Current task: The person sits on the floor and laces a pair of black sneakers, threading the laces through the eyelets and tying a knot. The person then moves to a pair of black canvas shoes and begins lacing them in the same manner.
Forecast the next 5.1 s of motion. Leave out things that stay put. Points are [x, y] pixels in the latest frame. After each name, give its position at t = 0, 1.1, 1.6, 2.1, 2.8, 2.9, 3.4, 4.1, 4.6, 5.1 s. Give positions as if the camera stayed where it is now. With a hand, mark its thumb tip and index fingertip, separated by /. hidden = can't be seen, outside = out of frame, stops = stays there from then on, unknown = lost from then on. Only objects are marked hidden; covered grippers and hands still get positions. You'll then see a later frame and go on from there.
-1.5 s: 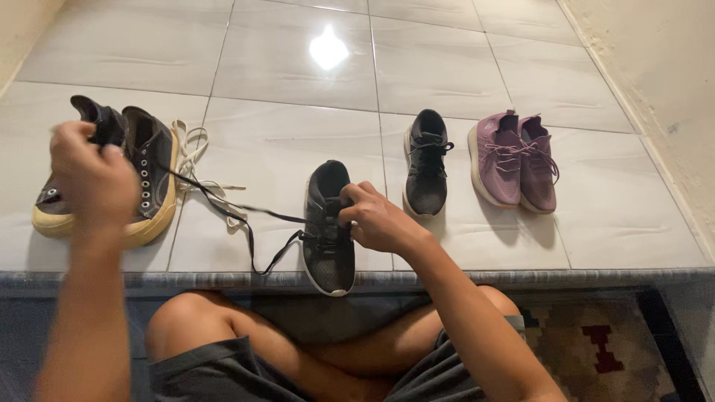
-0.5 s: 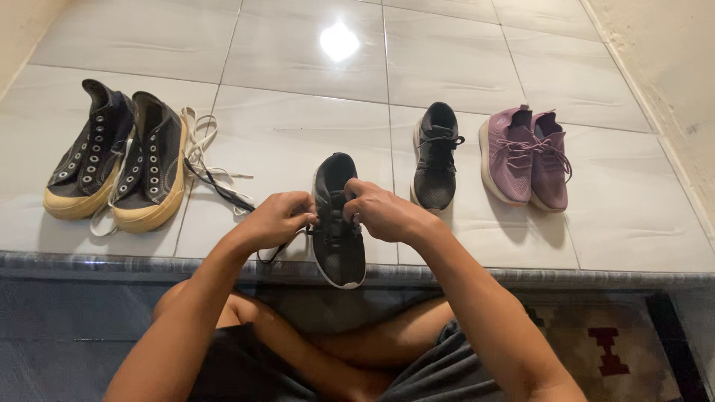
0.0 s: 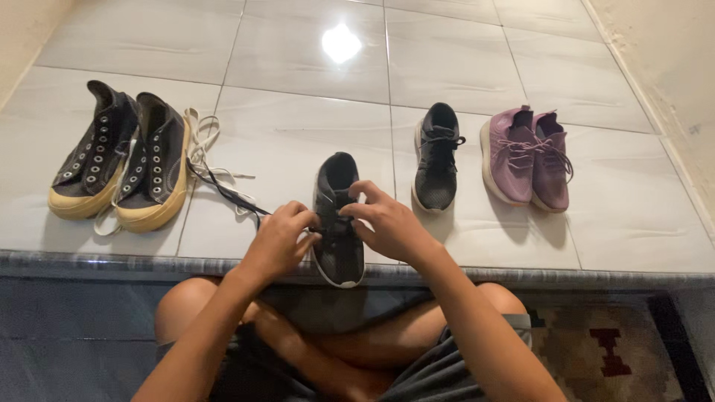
black sneaker with white sole: [337, 220] [338, 222] [337, 218] [336, 208] [335, 207] [336, 206] [335, 204] [337, 198] [329, 201] [331, 200]
black shoelace: [250, 207] [266, 187] [263, 220] [263, 217] [270, 218] [270, 218] [271, 218] [274, 215] [393, 175] [426, 158]
left hand: [318, 237]/[314, 224] outside/[42, 27] [334, 218]/[341, 206] [337, 201]/[339, 200] [341, 202]/[344, 199] [342, 201]/[344, 199] [339, 203]/[343, 196] [354, 222]/[339, 187] [349, 226]/[336, 194] [351, 227]/[337, 195]
right hand: [354, 225]/[342, 213] [357, 225]/[352, 218] [365, 200]/[359, 187] [362, 194]/[349, 195] [359, 195]/[349, 197] [361, 196]/[350, 196] [358, 197]/[358, 177] [370, 192]/[369, 190] [519, 101]/[513, 105] [655, 19]/[640, 27]

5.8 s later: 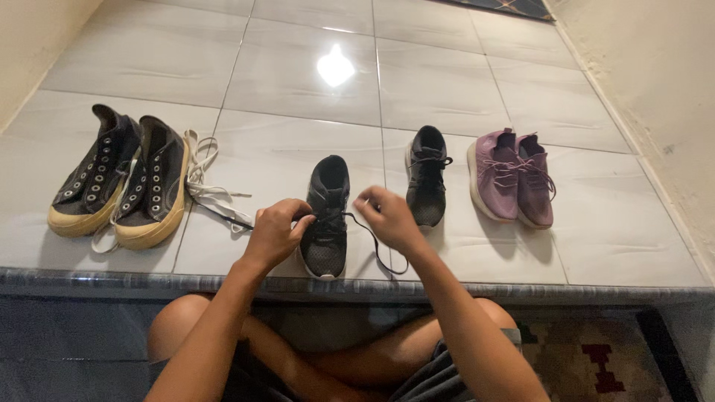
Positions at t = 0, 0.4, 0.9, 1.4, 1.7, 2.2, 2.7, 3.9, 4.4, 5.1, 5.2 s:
black sneaker with white sole: [326, 219] [331, 223] [333, 224] [332, 225] [336, 226] stops
black shoelace: [369, 232] [372, 253] [374, 254] [372, 256] [333, 224] [280, 208] [332, 216] [320, 222] [326, 220] [334, 215] [334, 215]
left hand: [311, 219]/[307, 213] [305, 212]/[306, 216] [305, 215]/[308, 220] [315, 218]/[312, 214] [312, 220]/[315, 218] [232, 190]/[232, 190] [323, 235]/[334, 202] [328, 218]/[331, 205] [328, 222]/[334, 207] [328, 219]/[324, 211] [326, 217]/[323, 213]
right hand: [355, 203]/[358, 202] [352, 217]/[352, 219] [355, 218]/[356, 219] [363, 209]/[351, 201] [345, 218]/[336, 207] [348, 209]/[344, 205] [346, 211]/[343, 205] [339, 216]/[338, 212] stops

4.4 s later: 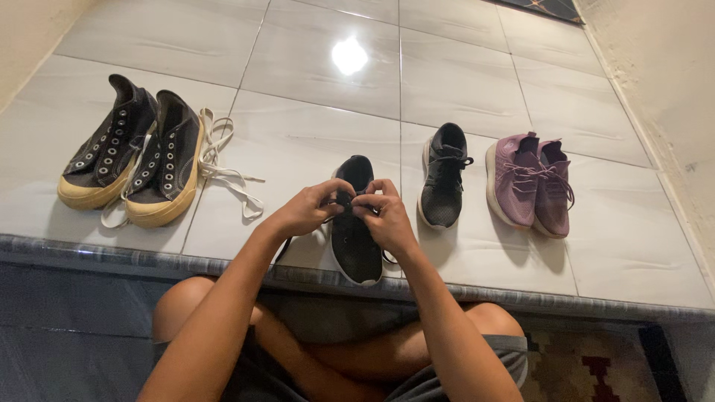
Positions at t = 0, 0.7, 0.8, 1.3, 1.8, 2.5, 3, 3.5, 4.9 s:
black sneaker with white sole: [355, 221] [354, 221] [353, 221] [340, 220] [341, 220] [341, 218] [341, 219] [342, 216] [341, 226]
black shoelace: [341, 210] [350, 205] [350, 205] [355, 220] [296, 187] [275, 184] [319, 200] [325, 205] [306, 204]
left hand: [343, 212]/[351, 198] [344, 208]/[340, 201] [343, 207]/[340, 202] [320, 197]/[317, 196] [208, 138]/[206, 133] [335, 203]/[331, 185] [318, 182]/[316, 187] [333, 199]/[327, 195] [296, 186]/[303, 179]
right hand: [353, 212]/[351, 205] [356, 209]/[355, 201] [354, 209]/[353, 202] [366, 196]/[357, 201] [370, 202]/[357, 206] [372, 201]/[356, 203] [366, 209]/[356, 207] [355, 216]/[351, 203] [349, 218]/[356, 214]

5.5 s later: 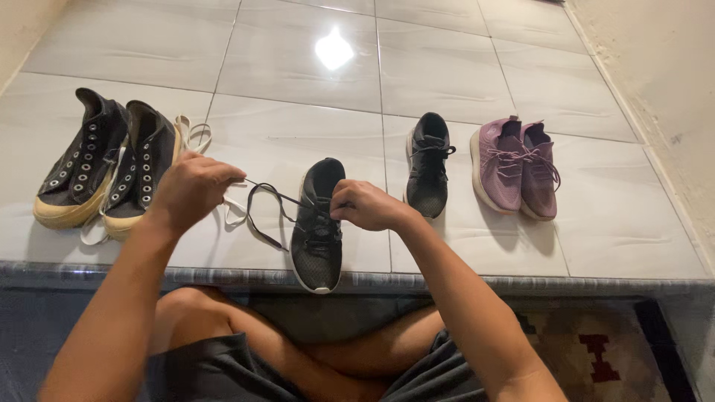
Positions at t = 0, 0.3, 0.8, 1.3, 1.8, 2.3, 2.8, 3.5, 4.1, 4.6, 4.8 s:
black sneaker with white sole: [318, 226] [328, 226] [338, 225] [337, 221] [337, 218] stops
black shoelace: [274, 199] [271, 193] [269, 182] [278, 176] [295, 210] [263, 193] [290, 209] [262, 194] [276, 208] [261, 200] [262, 199]
left hand: [240, 174]/[242, 178] [154, 145]/[156, 151] [133, 113]/[127, 115] [154, 60]/[104, 23] [291, 148]/[291, 139] [323, 214]/[317, 211] [277, 218]/[276, 215] [100, 137]/[81, 135] [253, 121]/[231, 95] [337, 196]/[341, 193] [341, 197]/[341, 196]
right hand: [334, 216]/[336, 217] [344, 217]/[345, 218] [352, 216]/[353, 215] [353, 205]/[347, 195] [361, 202]/[351, 194] [356, 206]/[351, 200] [356, 206]/[355, 204] [356, 209]/[353, 206] [364, 201]/[347, 188] [354, 205]/[347, 193] [355, 206]/[349, 196]

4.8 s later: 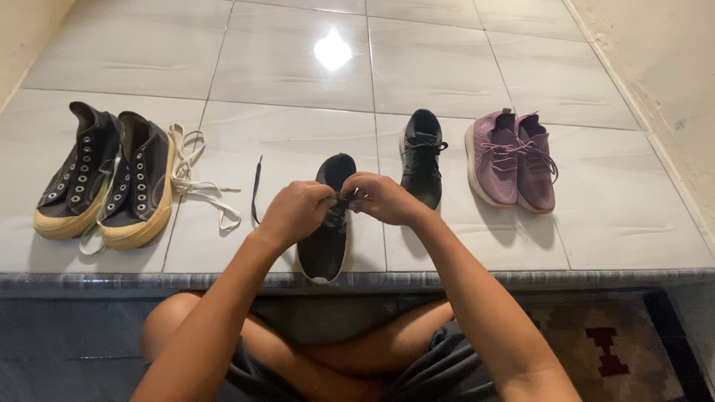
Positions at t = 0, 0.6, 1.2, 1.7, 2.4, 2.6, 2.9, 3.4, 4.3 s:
black shoelace: [256, 203] [253, 201] [253, 204] [260, 206] [261, 206] [262, 206] [260, 206] [364, 187] [324, 206]
left hand: [334, 199]/[335, 198] [322, 198]/[320, 199] [329, 198]/[331, 202] [325, 194]/[330, 203] [331, 200]/[336, 202] [330, 201]/[334, 203] [339, 224]/[330, 197] [334, 220]/[315, 176] [307, 198]/[304, 199]
right hand: [349, 208]/[343, 197] [341, 205]/[338, 200] [348, 206]/[337, 191] [349, 204]/[344, 196] [350, 201]/[346, 186] [343, 207]/[352, 201] [344, 202]/[345, 203] [512, 143]/[503, 146] [339, 209]/[344, 202]

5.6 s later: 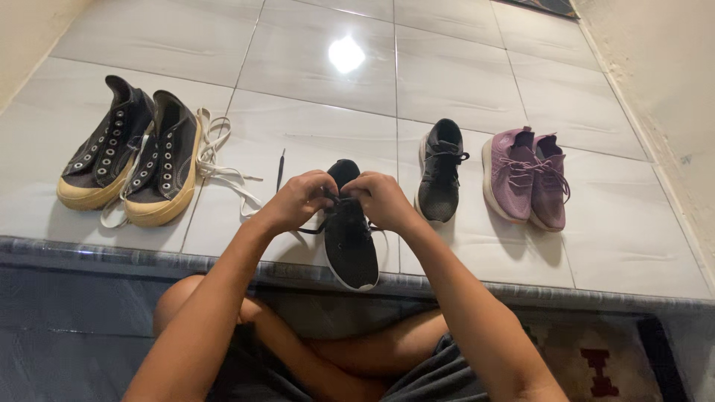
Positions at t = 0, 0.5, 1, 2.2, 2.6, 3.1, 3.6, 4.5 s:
black shoelace: [324, 223] [322, 225] [334, 203] [297, 204] [314, 202] [299, 192] [313, 219] [313, 220]
left hand: [330, 205]/[333, 196] [331, 203]/[334, 199] [334, 203]/[335, 204] [279, 183]/[267, 172] [304, 214]/[306, 216] [191, 129]/[211, 141] [349, 191]/[352, 186] [356, 196]/[353, 188]
right hand: [353, 191]/[342, 190] [346, 200]/[341, 186] [347, 197]/[337, 183] [357, 178]/[349, 181] [361, 177]/[353, 180] [361, 177]/[353, 181] [372, 191]/[355, 179] [354, 196]/[353, 196]

